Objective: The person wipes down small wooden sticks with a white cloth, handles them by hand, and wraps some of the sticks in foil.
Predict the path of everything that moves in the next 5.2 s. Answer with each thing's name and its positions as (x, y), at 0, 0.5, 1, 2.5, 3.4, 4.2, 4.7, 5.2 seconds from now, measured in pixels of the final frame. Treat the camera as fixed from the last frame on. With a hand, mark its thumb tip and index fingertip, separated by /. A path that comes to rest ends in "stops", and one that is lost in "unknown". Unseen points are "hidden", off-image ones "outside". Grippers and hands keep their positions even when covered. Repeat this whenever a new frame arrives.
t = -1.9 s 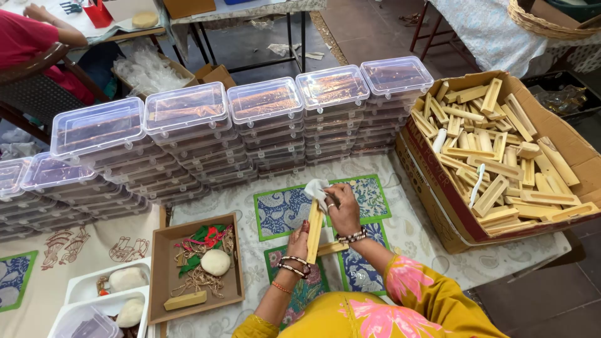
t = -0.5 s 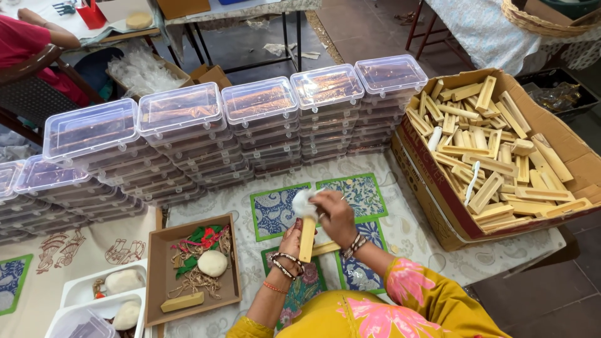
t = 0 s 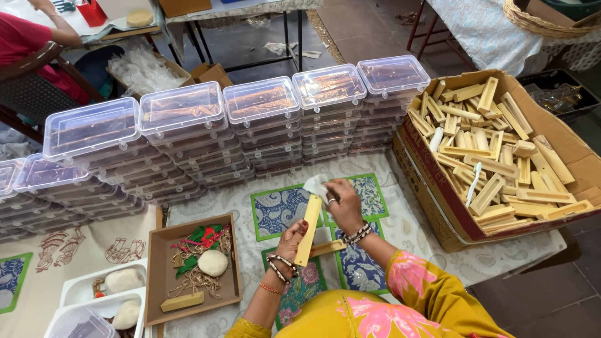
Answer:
grooved wooden stick: (308, 230) (307, 237) (310, 234) (308, 239) (276, 224) (269, 233) stops
grooved wooden stick: (324, 249) (324, 249) (324, 249) (324, 249) (320, 248) (320, 227) (319, 227) (317, 220)
white cloth: (316, 186) (308, 196) (318, 190) (306, 204) (332, 228) (322, 207) (329, 198) (310, 213)
left hand: (303, 222)/(312, 223) (301, 226)/(311, 228) (311, 228)/(312, 226) (302, 226)/(306, 219) (274, 232)/(270, 222) (310, 226)/(320, 231) (316, 226)/(322, 232) (304, 225)/(315, 229)
right hand: (324, 198)/(321, 189) (320, 202)/(317, 193) (330, 199)/(325, 190) (322, 211)/(314, 205) (340, 224)/(339, 222) (334, 218)/(328, 208) (342, 206)/(337, 196) (327, 217)/(319, 210)

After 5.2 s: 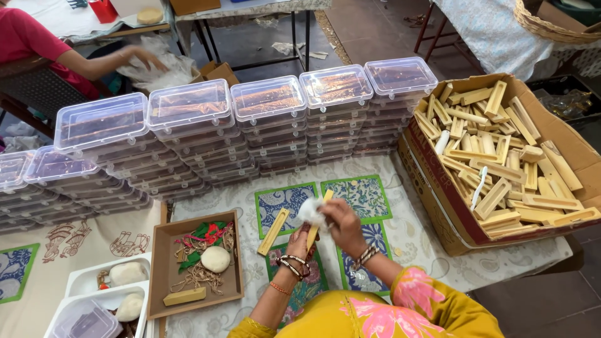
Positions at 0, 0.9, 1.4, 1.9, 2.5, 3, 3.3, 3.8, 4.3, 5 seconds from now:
grooved wooden stick: (318, 220) (308, 211) (313, 215) (298, 219) (239, 269) (239, 270) (247, 261) (306, 239) (286, 254) (307, 248)
white cloth: (312, 212) (301, 238) (299, 230) (301, 235) (325, 248) (342, 248) (344, 251) (346, 265) (346, 282) (352, 272)
green mat with pink flowers: (298, 277) (298, 277) (273, 276) (241, 289) (247, 304) (263, 300) (274, 299) (307, 271) (306, 278) (334, 270)
left hand: (306, 224)/(316, 228) (297, 219)/(306, 213) (301, 222)/(306, 218) (299, 235)/(297, 225) (251, 282)/(233, 279) (250, 284)/(235, 283) (259, 273)/(238, 273) (315, 252)/(302, 251) (295, 266)/(273, 268) (317, 259)/(304, 262)
right hand: (328, 216)/(321, 209) (313, 242)/(308, 235) (316, 238)/(308, 231) (314, 245)/(311, 240) (332, 249)/(330, 244) (350, 249)/(348, 244) (351, 252)/(350, 249) (352, 259)/(349, 253) (345, 283)/(340, 272) (356, 270)/(350, 264)

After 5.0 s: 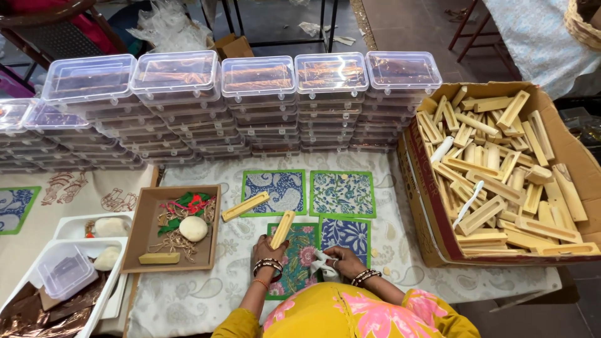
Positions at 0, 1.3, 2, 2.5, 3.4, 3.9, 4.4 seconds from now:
grooved wooden stick: (245, 206) (245, 206) (245, 206) (245, 206) (247, 204) (295, 192) (322, 213)
grooved wooden stick: (281, 231) (326, 206) (325, 194) (321, 209) (294, 210) stops
white cloth: (322, 264) (340, 181) (320, 191) (333, 183) (361, 213) (338, 209) (344, 182)
left hand: (288, 243)/(276, 243) (326, 216)/(321, 215) (309, 196)/(316, 206) (313, 202)/(321, 196) (263, 207)/(256, 194) (287, 198)/(288, 203) (310, 211)/(319, 220)
right hand: (326, 262)/(322, 255) (350, 186)/(348, 178) (328, 198)/(327, 190) (340, 193)/(341, 186) (368, 213)/(368, 207) (346, 209)/(345, 201) (354, 190)/(353, 180)

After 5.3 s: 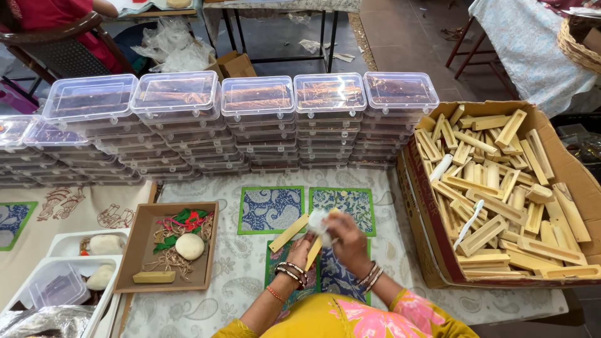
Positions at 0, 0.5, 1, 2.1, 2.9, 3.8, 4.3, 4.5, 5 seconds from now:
grooved wooden stick: (316, 244) (316, 224) (321, 224) (291, 217) (303, 208) (312, 210) (295, 223) (298, 224) (309, 220)
grooved wooden stick: (288, 233) (288, 233) (288, 233) (300, 222) (312, 203) (321, 214) (317, 222) (316, 222) (319, 216)
white cloth: (320, 223) (309, 227) (309, 228) (344, 245) (343, 230) (358, 197) stops
left hand: (310, 233)/(320, 240) (307, 224)/(313, 223) (314, 228)/(319, 230) (291, 227)/(282, 213) (312, 213)/(311, 206) (312, 208)/(320, 202) (304, 219)/(300, 217) (295, 210)/(300, 215) (298, 210)/(298, 202)
right hand: (333, 233)/(324, 221) (318, 237)/(315, 228) (324, 242)/(319, 232) (351, 254)/(349, 247) (351, 239)/(352, 223) (320, 217)/(320, 204) (321, 218)/(315, 212) (322, 217)/(311, 214) (327, 210)/(318, 208)

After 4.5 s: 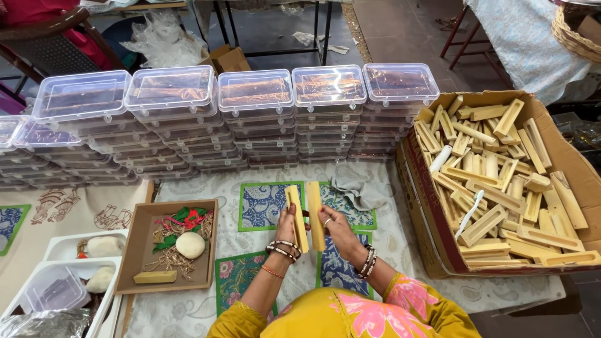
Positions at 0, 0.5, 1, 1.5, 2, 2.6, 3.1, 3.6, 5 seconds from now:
grooved wooden stick: (297, 219) (308, 214) (305, 239) (331, 245) (333, 245) (334, 244) (320, 250) (315, 254) (295, 256)
grooved wooden stick: (316, 216) (318, 210) (310, 237) (334, 240) (335, 241) (337, 240) (320, 244) (315, 248) (295, 250)
green mat with pink flowers: (245, 286) (245, 286) (245, 286) (247, 289) (269, 281) (290, 268) stops
left hand: (293, 204)/(298, 210) (296, 205)/(296, 196) (290, 226)/(295, 218) (258, 275)/(249, 248) (280, 247)/(274, 242) (293, 268)/(275, 238) (305, 263)/(293, 231) (301, 261)/(297, 245) (77, 299)/(44, 305)
right hand: (320, 211)/(310, 209) (325, 203)/(316, 202) (310, 234)/(306, 229) (339, 252)/(340, 235) (337, 253)/(340, 235) (341, 254)/(342, 236) (332, 256)/(326, 239) (337, 240)/(341, 223) (322, 258)/(318, 240)

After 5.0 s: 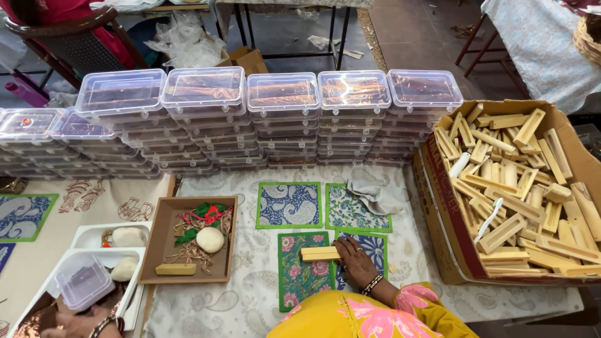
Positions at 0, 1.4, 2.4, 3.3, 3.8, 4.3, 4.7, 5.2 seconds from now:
grooved wooden stick: (321, 256) (299, 250) stops
grooved wooden stick: (321, 251) (299, 245) stops
white cloth: (372, 193) (372, 193) (372, 193) (332, 244) (323, 237) (309, 235) (483, 209) hidden
shiny foil wrapper: hidden (272, 205) (297, 205) (274, 225) (273, 231) (286, 246) (262, 233) (261, 245)
left hand: (98, 291)/(66, 296) (308, 235)/(319, 230) (292, 209)/(291, 205) (285, 235)/(280, 235) (285, 237)/(283, 215) (308, 244)/(306, 248) (279, 229)/(275, 237) (281, 236)/(275, 241)
right hand: (339, 260)/(335, 242) (320, 221)/(312, 219) (339, 210)/(337, 206) (359, 237)/(365, 230) (343, 225)/(344, 218) (316, 247)/(312, 236) (490, 224)/(488, 216) (458, 229)/(474, 244)

